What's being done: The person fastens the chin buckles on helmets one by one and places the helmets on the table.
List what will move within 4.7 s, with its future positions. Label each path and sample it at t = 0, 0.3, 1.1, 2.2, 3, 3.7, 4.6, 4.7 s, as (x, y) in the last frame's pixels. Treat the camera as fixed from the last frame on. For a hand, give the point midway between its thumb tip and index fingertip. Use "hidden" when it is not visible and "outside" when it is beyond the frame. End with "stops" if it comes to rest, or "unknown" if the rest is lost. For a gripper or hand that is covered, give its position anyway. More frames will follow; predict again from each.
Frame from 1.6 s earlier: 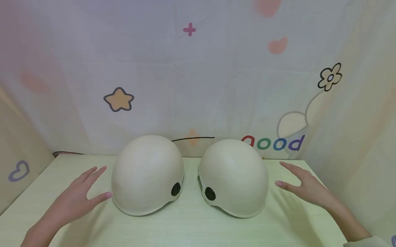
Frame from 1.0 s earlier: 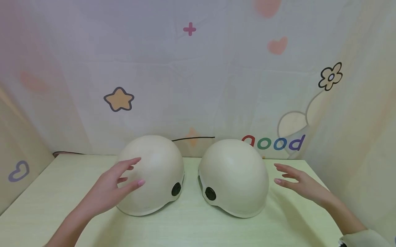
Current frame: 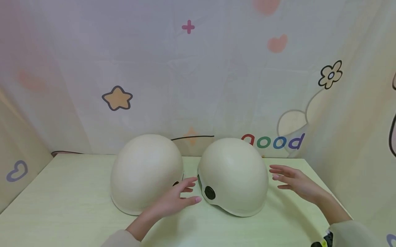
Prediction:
left hand: (201, 182) (206, 179) (212, 173) (211, 169) (204, 167) (202, 169) (207, 162) (207, 162)
right hand: (269, 168) (266, 169) (265, 171) (264, 169) (261, 159) (260, 161) (248, 168) (247, 169)

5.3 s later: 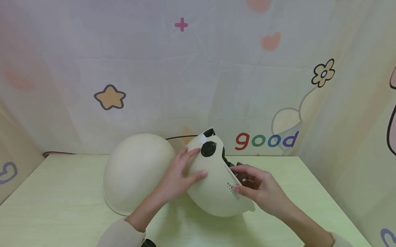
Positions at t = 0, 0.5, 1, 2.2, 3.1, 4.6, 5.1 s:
left hand: (205, 157) (203, 155) (198, 158) (183, 161) stops
right hand: (230, 175) (226, 183) (228, 197) (264, 166) (253, 168) (272, 198) (266, 159)

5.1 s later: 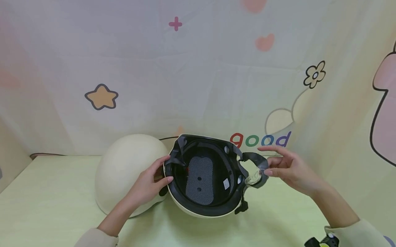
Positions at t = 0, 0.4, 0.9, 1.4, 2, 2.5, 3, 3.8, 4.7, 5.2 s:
left hand: (176, 164) (176, 164) (176, 165) (176, 164) (176, 164) (176, 165) (177, 165) (184, 163) (184, 167) (187, 157)
right hand: (260, 159) (250, 152) (254, 160) (262, 166) (254, 160) (228, 168) (229, 171) (232, 168) (234, 166) (234, 158)

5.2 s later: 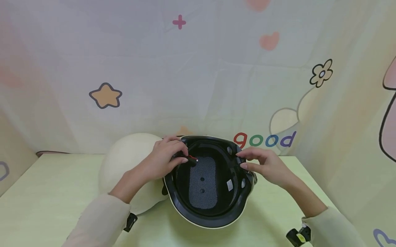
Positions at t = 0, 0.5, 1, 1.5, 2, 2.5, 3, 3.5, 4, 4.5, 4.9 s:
left hand: (190, 156) (195, 156) (200, 159) (199, 157) (200, 161) (202, 163) (203, 162) (202, 159) stops
right hand: (238, 158) (235, 153) (227, 159) (227, 163) (221, 166) stops

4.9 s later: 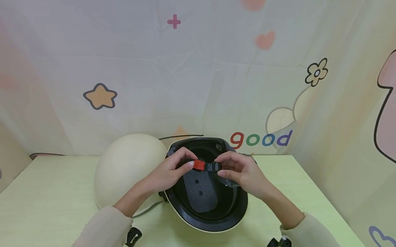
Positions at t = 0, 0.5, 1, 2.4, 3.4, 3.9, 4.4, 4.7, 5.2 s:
left hand: (198, 160) (198, 159) (199, 159) (200, 162) (203, 165) (204, 164) (205, 166) (203, 165) (193, 160)
right hand: (218, 165) (218, 163) (219, 162) (219, 165) (217, 168) (217, 169) (221, 168) (221, 171) (221, 173)

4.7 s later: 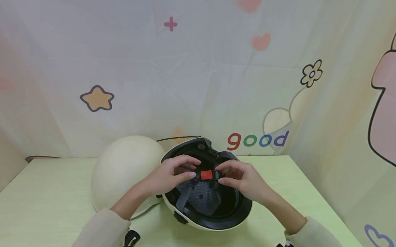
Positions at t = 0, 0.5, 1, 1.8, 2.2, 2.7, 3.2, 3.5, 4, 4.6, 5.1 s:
cream helmet with chin strap: (207, 184) (206, 184) (206, 184) (206, 183) (206, 184) (207, 179) (209, 176) (210, 174) (207, 170) (209, 166) (214, 163)
left hand: (200, 166) (190, 161) (169, 164) (164, 182) (167, 179) (170, 176) (174, 173) (176, 173) (179, 174) (178, 173) (182, 173)
right hand: (219, 172) (219, 174) (211, 184) (189, 210) (186, 208) (192, 199) (189, 196) (194, 192) (213, 163) (231, 145) (242, 140)

